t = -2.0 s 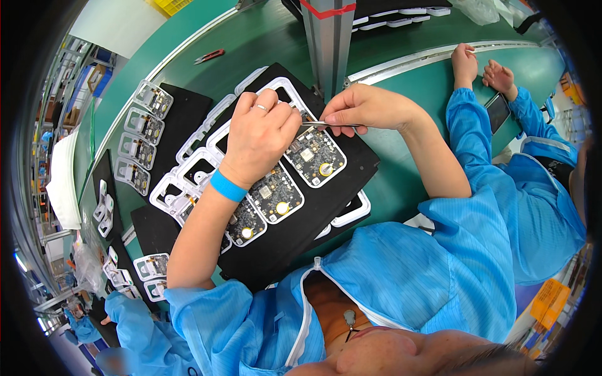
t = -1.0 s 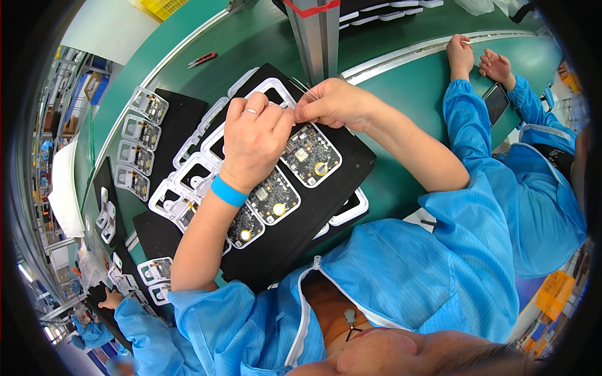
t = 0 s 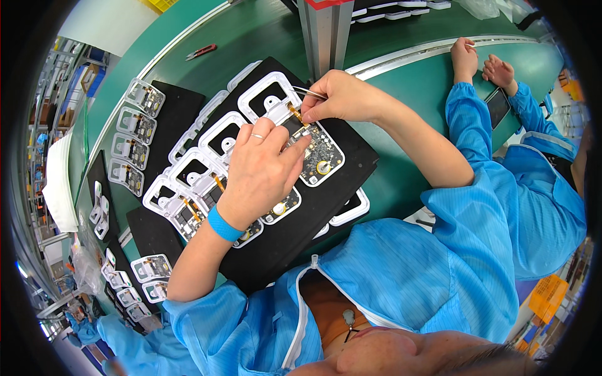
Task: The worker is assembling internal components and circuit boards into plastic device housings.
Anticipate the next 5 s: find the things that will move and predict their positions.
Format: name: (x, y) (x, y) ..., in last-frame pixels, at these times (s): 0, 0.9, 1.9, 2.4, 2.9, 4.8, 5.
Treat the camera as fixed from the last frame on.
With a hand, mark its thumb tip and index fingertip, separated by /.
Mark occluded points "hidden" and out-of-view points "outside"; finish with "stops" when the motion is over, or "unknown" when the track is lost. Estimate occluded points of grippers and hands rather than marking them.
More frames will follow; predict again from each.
metal tweezers: (310, 92) (308, 93) (308, 93) (307, 96) (306, 103) stops

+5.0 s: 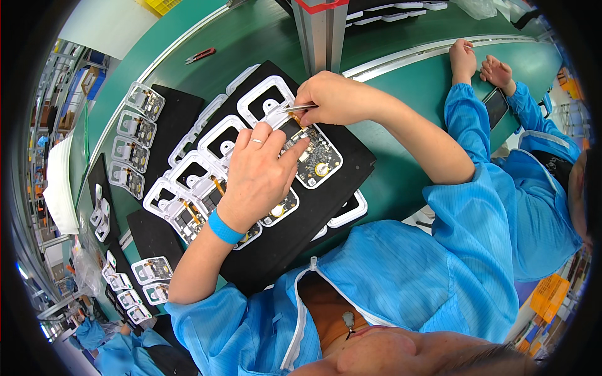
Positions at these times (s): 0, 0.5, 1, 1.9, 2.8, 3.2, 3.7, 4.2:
metal tweezers: (301, 107) (299, 111) (304, 108) (311, 104) (313, 107) (310, 107) (301, 121) (279, 136)
left hand: (291, 162)/(304, 141) (288, 159)/(305, 141) (288, 161)/(304, 141) (289, 162)/(305, 142) (288, 161)/(305, 142) (286, 165)/(304, 147) (213, 264)/(215, 250) (254, 180)/(250, 171)
right hand: (305, 122)/(303, 117) (310, 125)/(306, 120) (312, 126)/(312, 122) (311, 131)/(314, 120) (311, 134)/(314, 123) (305, 135)/(309, 122) (306, 133)/(307, 131) (276, 151)/(283, 143)

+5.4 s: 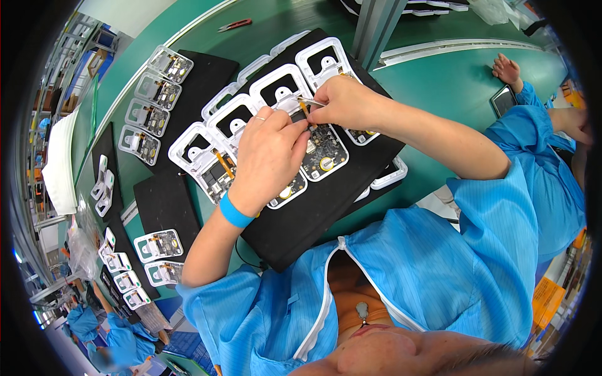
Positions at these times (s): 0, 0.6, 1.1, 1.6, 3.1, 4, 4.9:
right hand: (312, 119)/(321, 116) (312, 112)/(317, 111) (312, 115)/(317, 112) (313, 115)/(318, 111) (312, 116)/(316, 112) (318, 122)/(317, 116) (325, 128)/(320, 119)

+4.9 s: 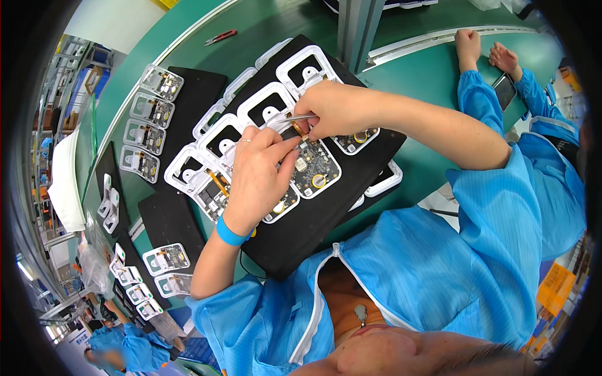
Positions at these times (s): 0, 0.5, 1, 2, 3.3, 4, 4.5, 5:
metal tweezers: (299, 118) (295, 119) (295, 120) (309, 108) (295, 153) (271, 162) (274, 160) (286, 153)
left hand: (292, 155)/(296, 141) (295, 157)/(297, 144) (294, 157)/(297, 143) (274, 174)/(273, 155) (268, 175)/(269, 158) (256, 182)/(255, 161) (265, 173)/(260, 167) (274, 177)/(270, 168)
right hand: (316, 139)/(311, 129) (311, 140)/(311, 130) (314, 141)/(311, 130) (320, 129)/(325, 121) (303, 153)/(316, 154) (275, 163)/(283, 169) (284, 160)/(290, 161) (297, 147)/(299, 144)

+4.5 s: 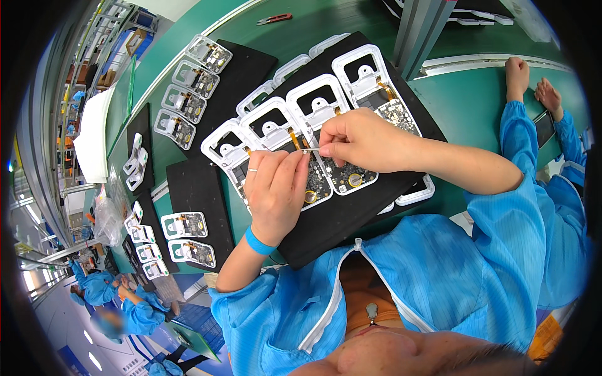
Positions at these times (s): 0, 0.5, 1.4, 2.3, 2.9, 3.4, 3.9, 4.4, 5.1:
metal tweezers: (315, 149) (327, 145) stops
left hand: (303, 161)/(300, 153) (311, 166)/(309, 157) (320, 175)/(324, 158) (321, 175)/(322, 157) (322, 174)/(323, 153) (315, 179)/(319, 159) (322, 180)/(325, 159) (321, 177)/(324, 159) (319, 175)/(324, 158)
right hand: (324, 152)/(330, 154) (340, 141)/(342, 138) (342, 139)/(344, 137) (345, 142)/(345, 137) (346, 140)/(346, 135) (348, 140)/(348, 135) (347, 140)/(347, 136) (345, 143)/(344, 137) (345, 149)/(349, 142)

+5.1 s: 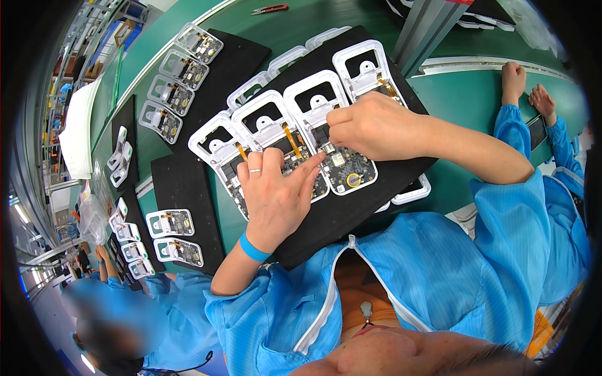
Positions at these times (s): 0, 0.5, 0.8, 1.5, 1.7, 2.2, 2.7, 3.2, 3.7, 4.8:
metal tweezers: (327, 144) (339, 128) (325, 124) (306, 118) (304, 120) (306, 115) (304, 115) stops
left hand: (313, 172)/(320, 155) (278, 172)/(277, 158) (285, 154)/(293, 143) (285, 151)/(287, 143) (281, 152)/(283, 145) (280, 160)/(280, 153) (285, 163)/(286, 154) (296, 174)/(297, 163) stops
right hand: (342, 146)/(346, 139) (346, 134)/(348, 122) (326, 145)/(331, 135) (298, 138)/(307, 146) (292, 139)/(301, 147) (291, 139)/(297, 139) (298, 140)/(305, 140) stops

